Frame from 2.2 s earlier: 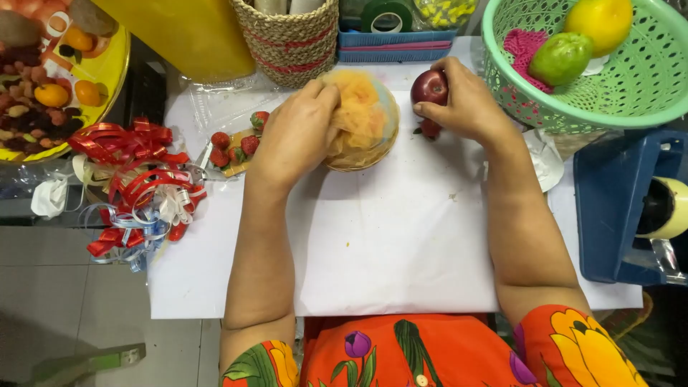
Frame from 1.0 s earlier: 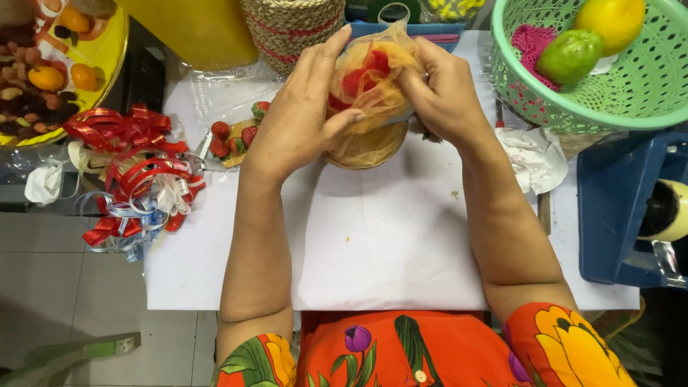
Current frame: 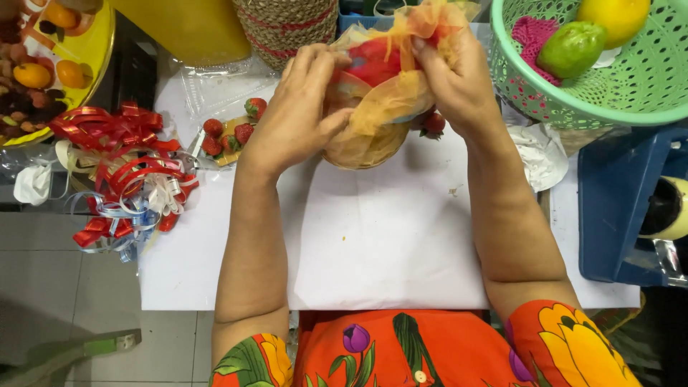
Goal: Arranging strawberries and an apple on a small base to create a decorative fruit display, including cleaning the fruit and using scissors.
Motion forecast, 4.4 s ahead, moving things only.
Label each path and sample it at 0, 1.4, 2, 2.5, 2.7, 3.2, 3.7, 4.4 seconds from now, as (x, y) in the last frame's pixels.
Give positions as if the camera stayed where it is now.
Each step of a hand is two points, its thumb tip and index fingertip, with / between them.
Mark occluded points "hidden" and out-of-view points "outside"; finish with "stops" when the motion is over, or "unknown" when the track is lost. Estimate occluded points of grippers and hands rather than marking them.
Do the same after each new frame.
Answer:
bundle of orange, red and blue tulle: (389, 71) (427, 35) (380, 50) (272, 23) (225, 29) (111, 42) (202, 42) (86, 36)
piece of orange tulle: (365, 148) (365, 148) (365, 148) (365, 148) (357, 117) (358, 113) (374, 111) (357, 115)
left hand: (350, 114)/(349, 66) (342, 136)/(344, 78) (394, 121)/(387, 88) (263, 41)/(259, 28) (220, 42)/(205, 7) (69, 91)/(46, 30) (188, 69)/(177, 22) (28, 110)/(22, 38)
right hand: (415, 35)/(413, 22) (459, 19)/(459, 22) (413, 62)/(411, 28) (381, 86)/(382, 72) (404, 65)/(402, 64) (424, 55)/(428, 63) (365, 133)/(367, 44) (391, 81)/(399, 89)

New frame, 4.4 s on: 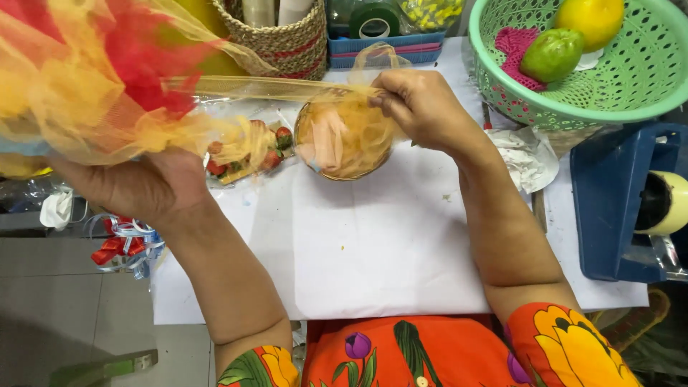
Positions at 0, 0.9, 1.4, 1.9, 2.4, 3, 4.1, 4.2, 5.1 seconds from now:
bundle of orange, red and blue tulle: (97, 81) (265, 79) (195, 88) (185, 106) (196, 105) (198, 104) (190, 95) (188, 95) (182, 103)
piece of orange tulle: (346, 131) (352, 150) (346, 129) (346, 132) (357, 127) stops
left hand: (49, 146)/(45, 87) (225, 75)/(246, 43) (158, 74)/(162, 49) (151, 89)/(135, 63) (168, 118)/(146, 57) (149, 125)/(138, 119) (140, 116)/(128, 110) (143, 113)/(126, 96) (149, 98)/(139, 80)
right hand: (374, 98)/(383, 105) (345, 115)/(344, 115) (441, 32)/(437, 37) (430, 35)/(421, 33) (477, 36)/(465, 6) (528, 200)/(550, 162) (525, 195)/(527, 189) (522, 202)/(537, 183) (531, 192)/(535, 177)

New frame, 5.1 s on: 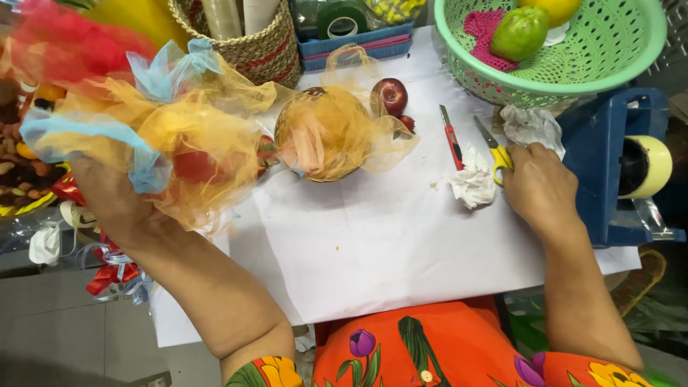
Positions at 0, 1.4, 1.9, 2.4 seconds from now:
bundle of orange, red and blue tulle: (151, 124) (169, 126) (168, 140) (162, 135)
yellow-handled scissors: (498, 155) (338, 175) (308, 148) (308, 160)
left hand: (115, 123)/(104, 106) (126, 117)/(118, 95) (124, 138)/(125, 114) (132, 141)/(139, 122)
right hand: (511, 170)/(513, 155) (388, 169)/(323, 206) (342, 133)/(295, 174) (345, 139)/(293, 186)

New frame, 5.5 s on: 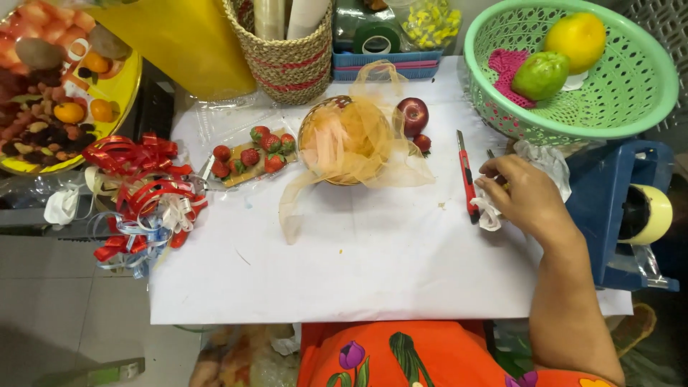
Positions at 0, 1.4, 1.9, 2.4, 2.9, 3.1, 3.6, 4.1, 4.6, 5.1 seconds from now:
piece of orange tulle: (347, 140) (347, 140) (343, 142) (332, 134) (353, 137) (351, 141) (356, 145) (349, 142) (347, 149) (350, 150)
yellow-handled scissors: (493, 161) hidden (510, 189) stops
left hand: (226, 359)/(228, 361) (275, 358)/(260, 364) (272, 345)/(279, 337) (298, 196)/(293, 181) (322, 120)/(323, 112) (332, 135)/(333, 132) (324, 142)/(331, 127) (325, 142)/(325, 136) (326, 143)/(328, 137) (318, 142)/(324, 138)
right hand: (483, 182)/(486, 175) (420, 183)/(434, 108) (354, 174)/(348, 89) (344, 157)/(329, 152) (352, 148)/(344, 130) (353, 154)/(338, 106) (341, 158)/(327, 121) (337, 167)/(326, 118) (342, 171)/(326, 127) (342, 140)/(331, 112)

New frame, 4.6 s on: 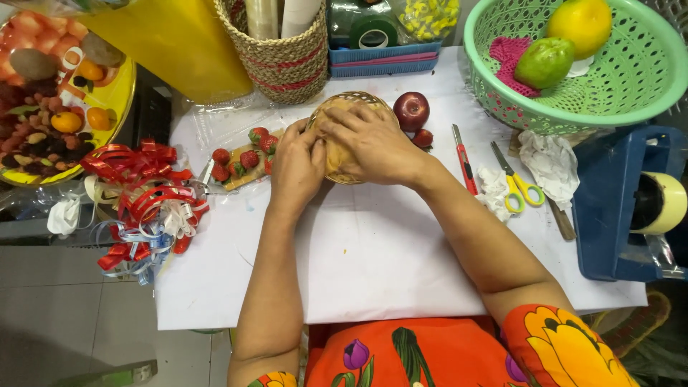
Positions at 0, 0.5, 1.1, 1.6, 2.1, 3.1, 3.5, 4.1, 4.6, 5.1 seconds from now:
piece of orange tulle: (342, 148) (346, 150) (339, 148) (339, 147) (346, 147) (337, 148) (335, 147) (345, 139) (344, 158) (345, 164)
left hand: (323, 142)/(325, 136) (316, 141)/(321, 137) (322, 151)/(322, 131) (319, 155)/(307, 108) (331, 156)/(323, 126) (328, 157)/(316, 131) (329, 162)/(317, 132) (323, 169)/(316, 137) (330, 165)/(316, 135) (330, 168)/(317, 133)
right hand: (341, 169)/(322, 126) (339, 139)/(327, 111) (343, 177)/(335, 125) (338, 178)/(325, 138) (342, 175)/(324, 115) (321, 152)/(320, 126) (324, 153)/(320, 128) (313, 168)/(324, 167) (325, 144)/(320, 121) (324, 148)/(334, 137)

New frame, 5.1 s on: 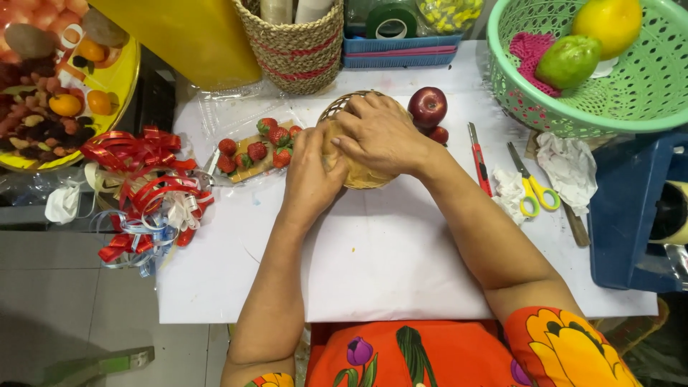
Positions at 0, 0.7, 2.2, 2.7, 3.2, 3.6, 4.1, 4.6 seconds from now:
red apple: (428, 106) (428, 106) (428, 106) (428, 106) (428, 106) (426, 106) (417, 85) (363, 129)
piece of orange tulle: (357, 159) (358, 143) (351, 145) (350, 144) (350, 137) (360, 143) stops
right hand: (336, 142)/(345, 131) (335, 152)/(333, 133) (393, 144)/(385, 112) (386, 167)/(376, 117) (366, 177)/(348, 129) (422, 131)/(417, 88) (407, 112)/(409, 55) (363, 154)/(349, 104)

